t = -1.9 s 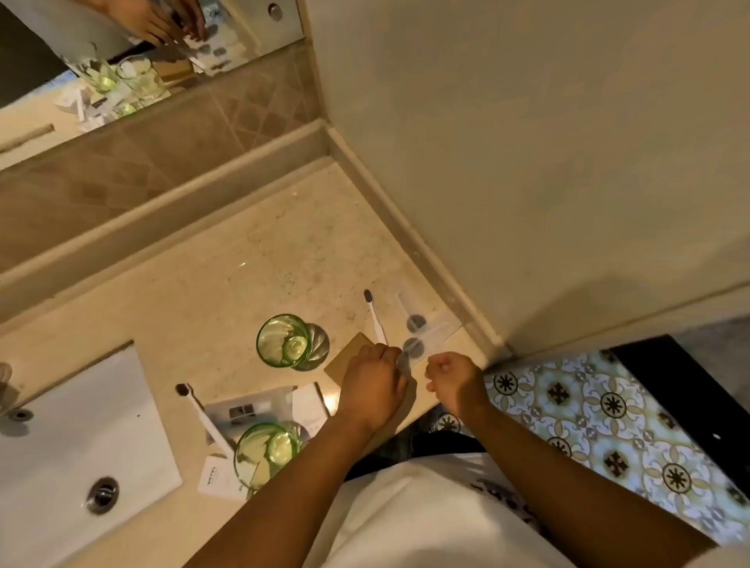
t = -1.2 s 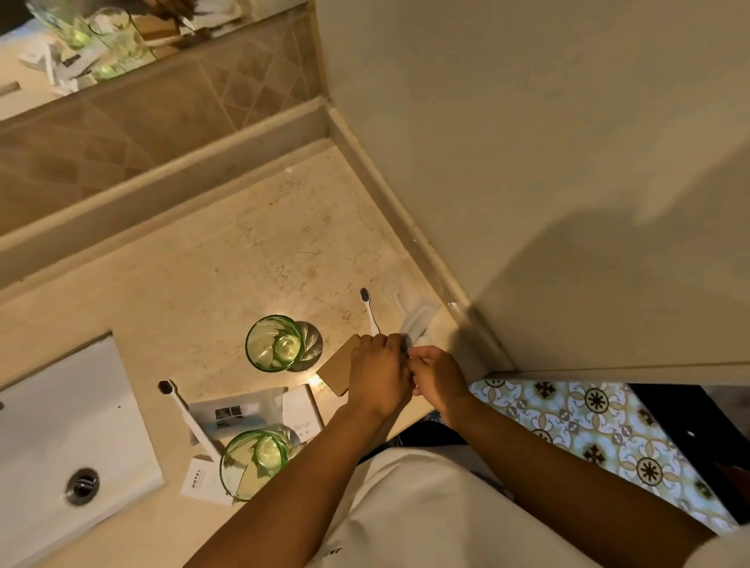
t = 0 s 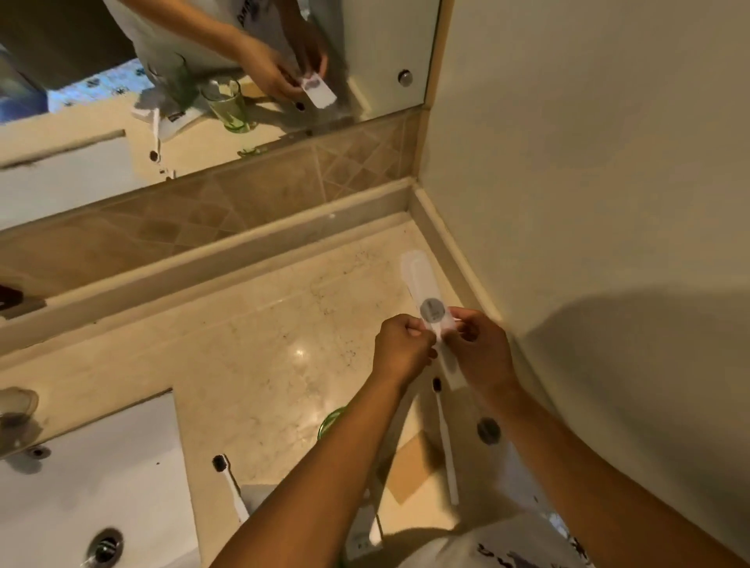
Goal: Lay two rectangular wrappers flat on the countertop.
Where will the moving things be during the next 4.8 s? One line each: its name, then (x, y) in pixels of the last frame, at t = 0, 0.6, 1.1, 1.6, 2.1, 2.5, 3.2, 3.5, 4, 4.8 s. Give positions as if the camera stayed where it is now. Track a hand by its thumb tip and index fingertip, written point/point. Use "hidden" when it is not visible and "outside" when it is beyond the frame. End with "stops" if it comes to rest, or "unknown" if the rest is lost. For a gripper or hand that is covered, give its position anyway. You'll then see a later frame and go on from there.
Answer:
long translucent wrapper with grey dot: (435, 316) (409, 269) (412, 265) (413, 267) (419, 266) (422, 262) stops
left hand: (423, 338)/(424, 336) (405, 280)/(400, 283) (398, 259)/(394, 250) (408, 265)/(397, 239) (413, 267)/(404, 237) (417, 265)/(405, 234) (421, 261)/(408, 229) (420, 285)/(412, 259) (465, 395)/(466, 377) (477, 431)/(486, 396)
right hand: (441, 323)/(442, 312) (408, 284)/(417, 273) (416, 294)/(416, 274) (400, 326)/(414, 300) (402, 328)/(415, 302) (402, 322)/(413, 296) (412, 311)/(415, 294) (434, 337)/(430, 322) (497, 464)/(511, 428) (499, 466)/(510, 457)

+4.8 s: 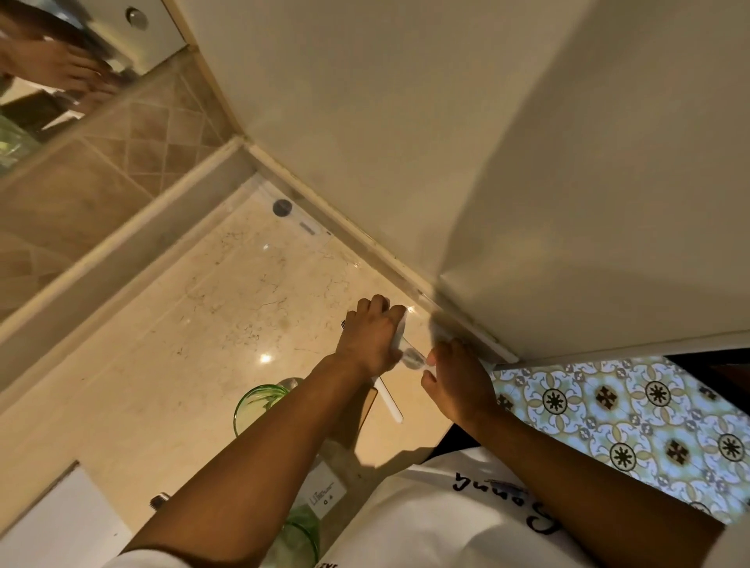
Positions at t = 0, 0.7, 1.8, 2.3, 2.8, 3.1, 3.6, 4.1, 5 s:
long translucent wrapper with grey dot: (415, 358) (411, 352) (301, 287) (272, 277) (264, 244) (259, 243) (263, 241) stops
left hand: (396, 352)/(394, 317) (378, 339)/(384, 333) (259, 267)/(261, 269) (245, 254)/(247, 262) (243, 233)/(249, 248) (239, 229)/(234, 247) (256, 246)/(240, 221) (260, 242)/(242, 218) (249, 266)/(231, 246)
right hand: (426, 372)/(434, 360) (422, 358)/(429, 362) (334, 306)/(344, 329) (296, 294)/(299, 311) (288, 267)/(290, 284) (293, 265)/(301, 277) (279, 304)/(278, 269) (281, 293)/(281, 263) (292, 294)/(289, 276)

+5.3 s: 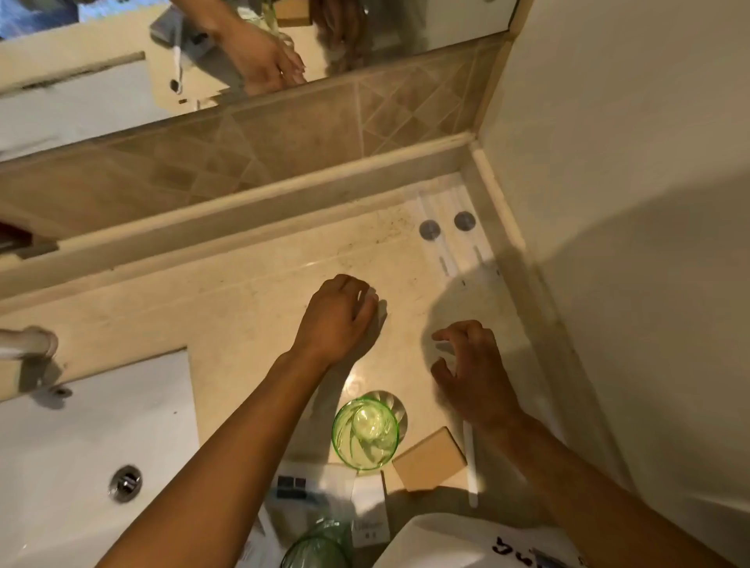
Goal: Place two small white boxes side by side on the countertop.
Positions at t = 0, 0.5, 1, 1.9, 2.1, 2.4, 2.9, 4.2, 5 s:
small white box with grey stripe: (369, 511) (369, 511) (370, 510) (367, 534) (356, 492) (374, 419) (377, 297) (370, 218) (369, 214)
left hand: (371, 298)/(367, 295) (294, 415)/(304, 414) (242, 537)/(254, 533) (269, 520)/(285, 522) (324, 500)/(329, 485) (353, 447)/(349, 414) (352, 300)/(347, 280) (367, 230)/(354, 223) (364, 244)/(357, 210)
right hand: (441, 365)/(433, 342) (434, 443)/(426, 421) (392, 531)/(383, 501) outside/(359, 510) (341, 555)/(351, 469) (358, 480)/(383, 385) (400, 297)/(403, 272) (381, 218)/(386, 207) (382, 219)/(384, 199)

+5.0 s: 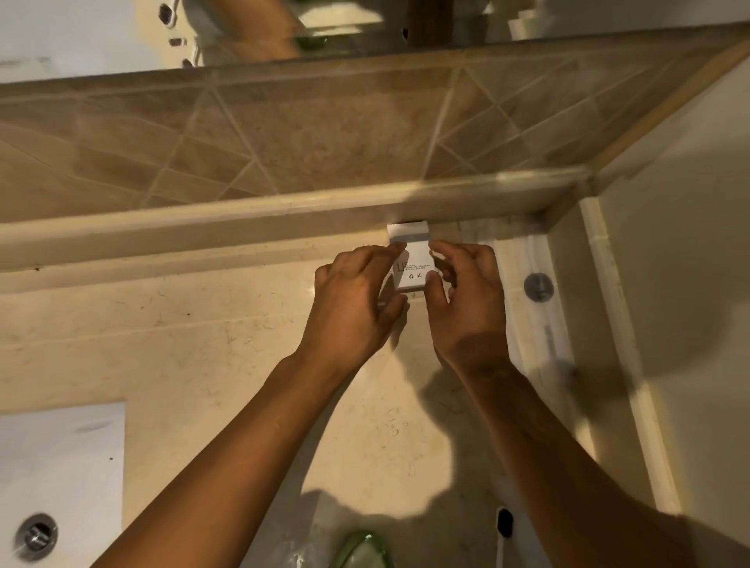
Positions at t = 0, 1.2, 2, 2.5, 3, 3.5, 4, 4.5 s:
small white HOTEL box: outside outside outside outside outside outside (217, 486) (369, 314)
left hand: (399, 299)/(396, 248) (295, 507)/(286, 468) (290, 497)/(286, 441) outside outside outside (192, 560)/(165, 483) (361, 342)/(352, 302)
right hand: (430, 269)/(437, 240) (393, 334)/(420, 276) (406, 350)/(424, 281) outside outside outside (233, 500)/(227, 429) (384, 355)/(387, 319)

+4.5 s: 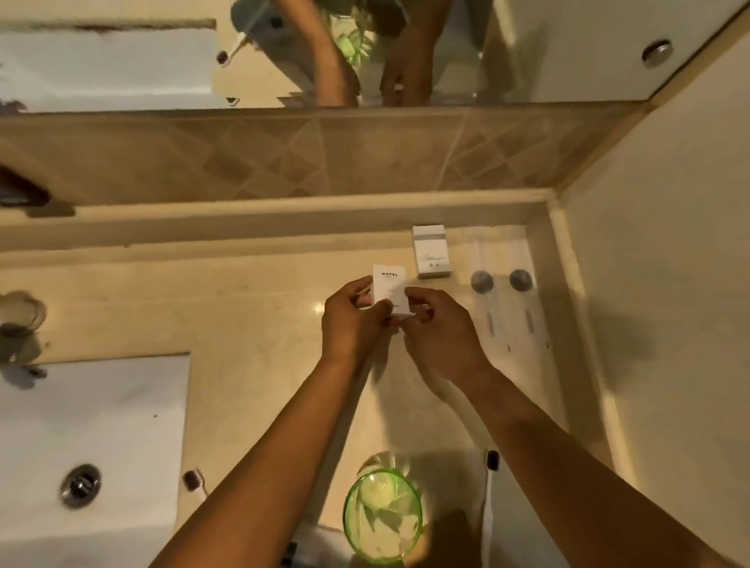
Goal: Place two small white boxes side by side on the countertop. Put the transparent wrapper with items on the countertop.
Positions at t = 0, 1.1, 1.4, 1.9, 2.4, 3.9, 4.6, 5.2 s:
small white HOTEL box: (390, 289) (404, 281) (402, 265) (398, 250) stops
transparent packet with razor: (314, 550) hidden hidden hidden hidden (278, 545) (271, 551) (273, 427)
left hand: (385, 309)/(379, 279) (396, 309)/(402, 287) (393, 290)/(401, 269) (393, 274)/(400, 255) (389, 296)/(386, 252) outside outside (263, 439)/(274, 435)
right hand: (403, 317)/(405, 292) (433, 270)/(425, 250) (430, 271)/(424, 250) (427, 269)/(424, 249) (434, 292)/(444, 254) (310, 558)/(300, 521) (282, 553)/(285, 549) (282, 420)/(278, 411)

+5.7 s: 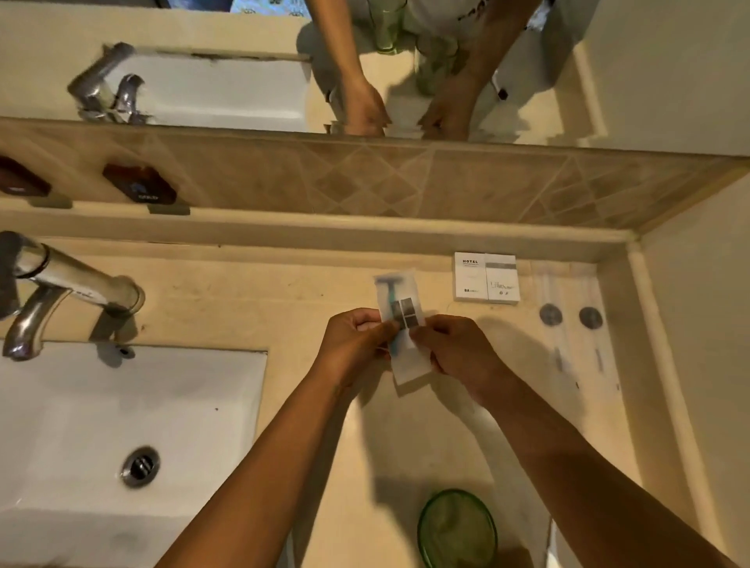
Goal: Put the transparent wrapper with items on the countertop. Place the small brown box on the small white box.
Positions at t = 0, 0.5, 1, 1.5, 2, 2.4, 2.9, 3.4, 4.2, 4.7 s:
transparent packet with razor: (403, 326) (418, 305) (420, 304) (421, 300) (419, 297) (413, 282) stops
small brown box: outside outside outside outside outside outside outside (530, 540) (507, 331) (498, 271)
left hand: (393, 327)/(394, 329) (407, 301)/(410, 291) (414, 326)/(411, 295) (416, 324)/(414, 292) (419, 320)/(413, 289) (436, 357)/(434, 344) (500, 502)/(496, 482) (531, 503)/(514, 492) (484, 321)/(475, 308) (480, 283)/(479, 254)
right hand: (416, 331)/(413, 342) (427, 301)/(423, 312) (428, 327)/(428, 298) (427, 323)/(432, 290) (425, 318)/(432, 286) (482, 370)/(474, 354) outside/(526, 524) outside/(551, 512) (503, 348)/(532, 313) (497, 291)/(518, 261)

